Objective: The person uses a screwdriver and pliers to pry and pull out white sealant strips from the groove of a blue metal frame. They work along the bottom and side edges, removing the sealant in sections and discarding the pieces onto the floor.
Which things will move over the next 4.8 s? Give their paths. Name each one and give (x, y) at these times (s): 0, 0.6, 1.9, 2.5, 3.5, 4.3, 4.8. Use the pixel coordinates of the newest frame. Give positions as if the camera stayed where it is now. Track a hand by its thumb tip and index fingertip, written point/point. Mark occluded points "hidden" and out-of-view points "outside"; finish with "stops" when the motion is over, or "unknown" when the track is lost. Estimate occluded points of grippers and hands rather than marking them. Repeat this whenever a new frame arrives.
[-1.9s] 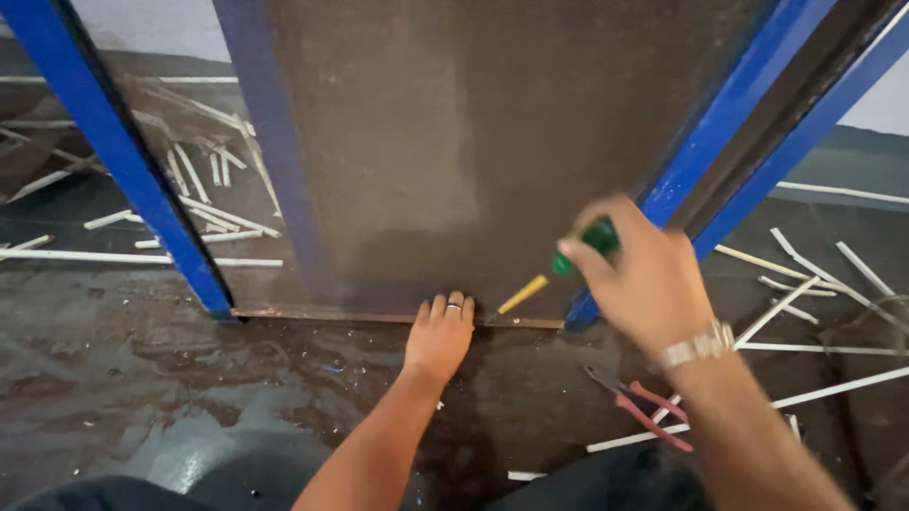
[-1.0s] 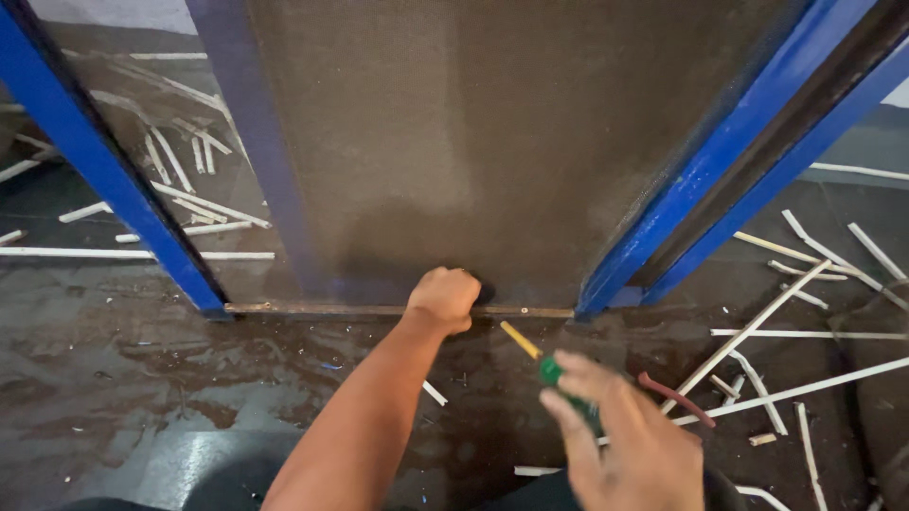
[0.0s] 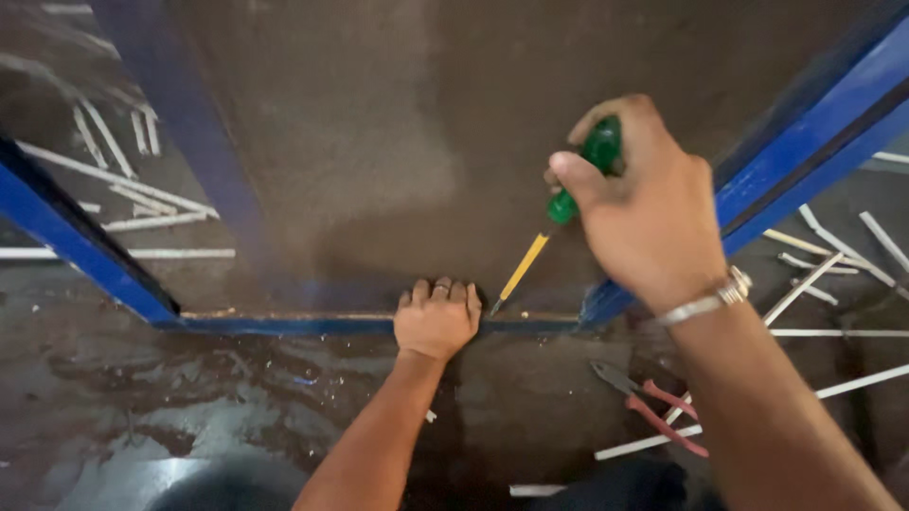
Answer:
green-handled screwdriver with yellow shaft: (547, 233) (510, 467) (621, 376) (512, 352) (484, 333) (467, 210) (398, 197)
red-handled pliers: (646, 402) (646, 402) (646, 402) (646, 402) (646, 402) (646, 402) (613, 370)
blue metal frame with mesh screen: (398, 156) (399, 151) (402, 127) (425, 105) (421, 111) (389, 129) (389, 129)
left hand: (471, 288)/(458, 293) (472, 280)/(456, 290) (477, 318)/(469, 293) (322, 356)/(310, 340) (354, 326)/(328, 302) (495, 228)/(472, 229) (454, 168)/(417, 211)
right hand: (564, 164)/(589, 146) (571, 481)/(577, 461) (660, 433)/(667, 400) (562, 398)/(542, 355) (535, 383)/(510, 339) (517, 149)/(513, 120) (610, 371)/(631, 360)

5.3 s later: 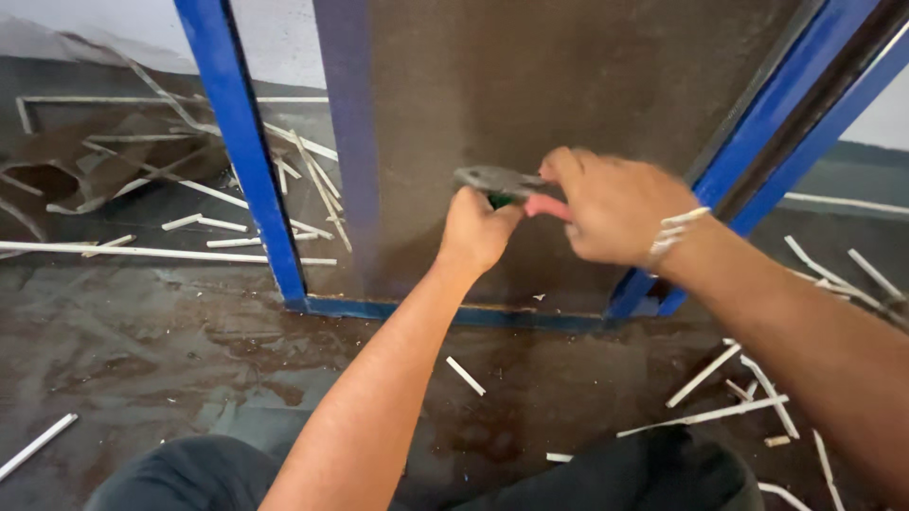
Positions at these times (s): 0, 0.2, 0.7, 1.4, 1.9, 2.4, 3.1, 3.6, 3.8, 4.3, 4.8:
green-handled screwdriver with yellow shaft: (497, 204) (498, 192) (480, 186) (489, 193) (476, 242) (462, 238) (465, 249) (466, 310) (483, 394) (511, 438) (550, 356)
red-handled pliers: (523, 193) (623, 107) (692, 35) (533, 144) (616, 362) (586, 377) stops
blue metal frame with mesh screen: (483, 156) (483, 156) (483, 156) (483, 156) (483, 156) (485, 175) (476, 171) (453, 187) (454, 187) stops
left hand: (524, 193)/(505, 210) (521, 189)/(497, 211) (504, 185)/(486, 204) (507, 191)/(495, 205) (444, 299)/(437, 279) (429, 326)/(418, 300) (437, 304)/(421, 302) (433, 298)/(421, 303) stops
right hand: (565, 208)/(554, 167) (603, 119)/(612, 71) (606, 98)/(596, 101) (557, 180)/(534, 138) (618, 375)/(613, 348) (444, 174)/(444, 163) (457, 194)/(459, 195) (487, 329)/(491, 330) (466, 434)/(450, 428) (531, 433)/(547, 388) (576, 367)/(573, 370)

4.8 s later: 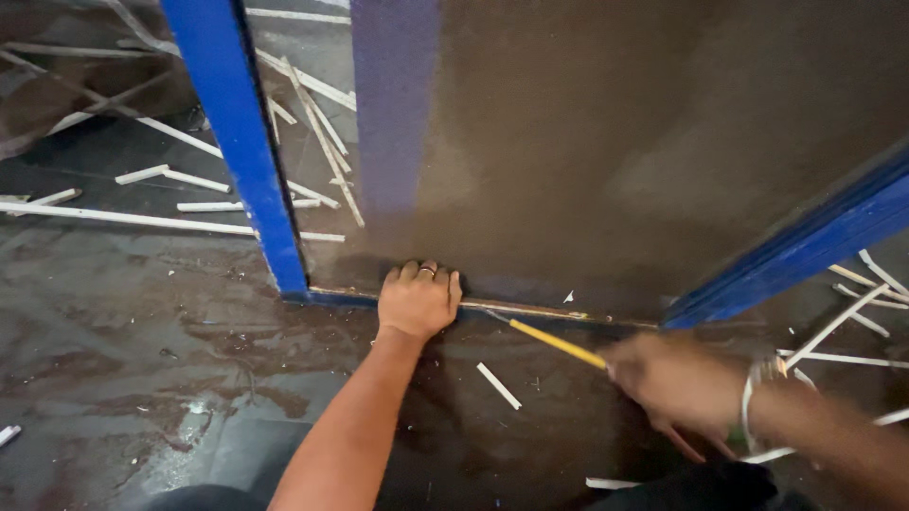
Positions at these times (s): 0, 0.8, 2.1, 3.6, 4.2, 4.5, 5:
green-handled screwdriver with yellow shaft: (589, 358) (577, 327) (542, 313) (491, 306) (474, 300) (470, 303) (387, 258)
blue metal frame with mesh screen: (525, 153) (543, 145) (550, 126) (530, 132) (539, 125) (545, 132) (543, 117)
left hand: (454, 276)/(439, 282) (450, 299)/(434, 284) (293, 294)/(264, 250) (299, 288)/(272, 260) (301, 281)/(271, 259) (302, 283)/(274, 258) (297, 278)/(266, 258)
right hand: (622, 376)/(613, 373) (610, 342)/(602, 340) (580, 334)/(558, 303) (531, 329)/(510, 300) (519, 324)/(504, 300) (498, 327)/(482, 301) (423, 269)/(426, 256)

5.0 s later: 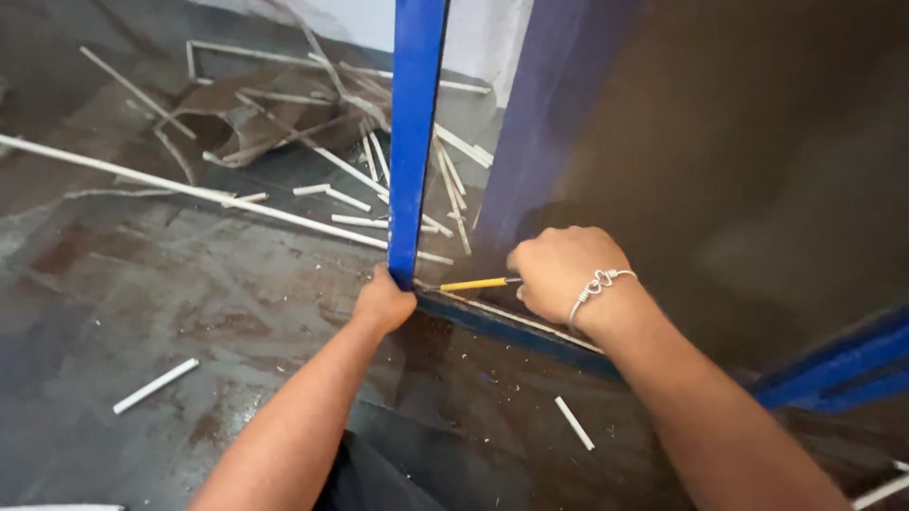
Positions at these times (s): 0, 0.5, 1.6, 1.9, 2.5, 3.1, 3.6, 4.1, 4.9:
green-handled screwdriver with yellow shaft: (497, 282) (901, 404) (578, 387) (487, 341) (481, 334) (501, 333) (507, 326) (523, 335) (535, 335)
blue metal frame with mesh screen: (646, 185) (653, 192) (620, 195) (620, 195) (612, 196) (611, 197) (606, 199) (598, 196) (593, 191)
left hand: (407, 292)/(384, 272) (484, 306)/(475, 309) (520, 384)/(516, 369) (443, 335)/(440, 319) (439, 329)/(434, 313) (465, 319)/(448, 317) (478, 319)/(473, 304) (490, 328)/(483, 310) (503, 324)/(500, 307)
right hand: (528, 295)/(530, 287) (818, 413)/(790, 432) (628, 394)/(609, 389) (791, 387)/(818, 391) (746, 375)/(774, 380) (742, 383)/(767, 396) (739, 390)/(772, 402) (735, 386)/(771, 395) (733, 386)/(779, 386)

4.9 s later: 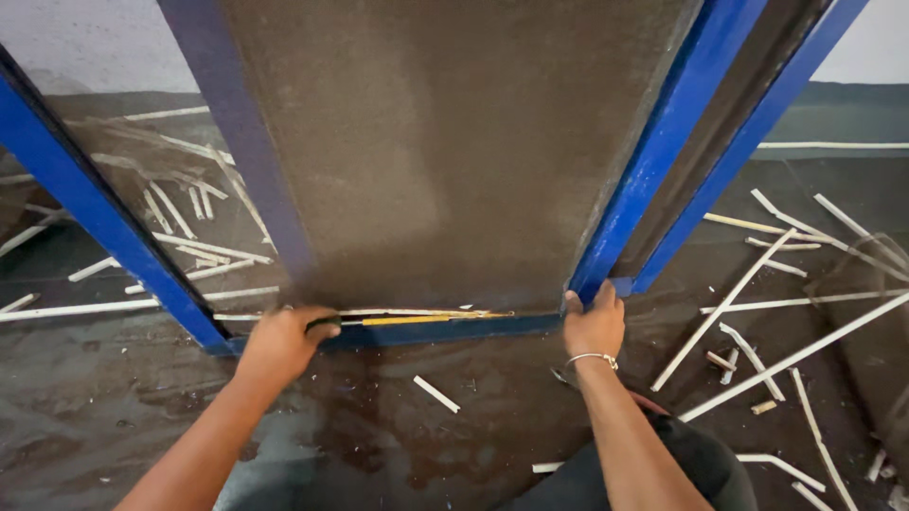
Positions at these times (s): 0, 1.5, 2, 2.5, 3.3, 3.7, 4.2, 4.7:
green-handled screwdriver with yellow shaft: (376, 322) (410, 288) (396, 305) (384, 335) (388, 329) (382, 327) (370, 325) (344, 311)
blue metal frame with mesh screen: (376, 168) (373, 172) (372, 170) (372, 170) (372, 170) (372, 182) (347, 177) (306, 177)
long rust-stained white sealant strip: (366, 312) (358, 221) (413, 185) (663, 241) (783, 346) (768, 434) stops
left hand: (339, 325)/(334, 310) (379, 282)/(384, 247) (376, 305)/(365, 291) (357, 340)/(348, 330) (359, 337)/(351, 324) (354, 333)/(349, 319) (348, 330)/(344, 317) (300, 306)/(289, 282)
right hand: (569, 296)/(602, 281) (561, 297)/(600, 283) (529, 275)/(553, 258) (589, 273)/(593, 272) (772, 323)/(707, 299) (575, 278)/(582, 266) (551, 287)/(580, 283) (512, 293)/(539, 281)

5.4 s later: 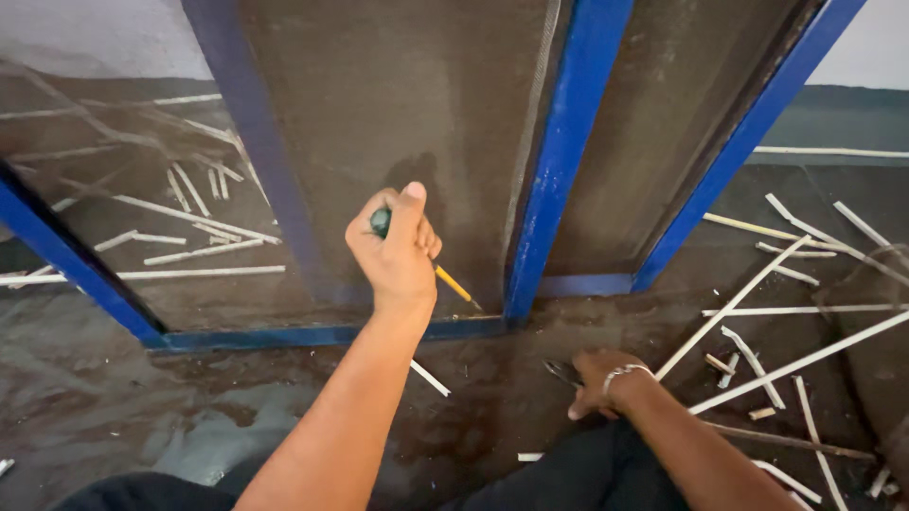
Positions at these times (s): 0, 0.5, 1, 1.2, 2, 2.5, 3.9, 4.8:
green-handled screwdriver with yellow shaft: (430, 264) (441, 267) (437, 264) (447, 248) (508, 202) (511, 205) (510, 237) (518, 235)
red-handled pliers: (574, 379) (578, 385) (579, 382) (572, 368) (611, 119) (543, 175) (532, 154) (559, 192)
left hand: (413, 187)/(403, 232) (427, 183)/(418, 231) (429, 176)/(420, 223) (470, 178)/(454, 223) (537, 184)/(532, 212) (537, 189)/(535, 207) (466, 324)/(453, 293) (526, 248)/(521, 258)
right hand: (579, 415)/(587, 381) (581, 411)/(585, 381) (581, 407)/(592, 393) (572, 384)/(580, 369) (601, 159)/(601, 132) (579, 187)/(572, 161) (545, 193)/(572, 168) (593, 223)/(603, 197)

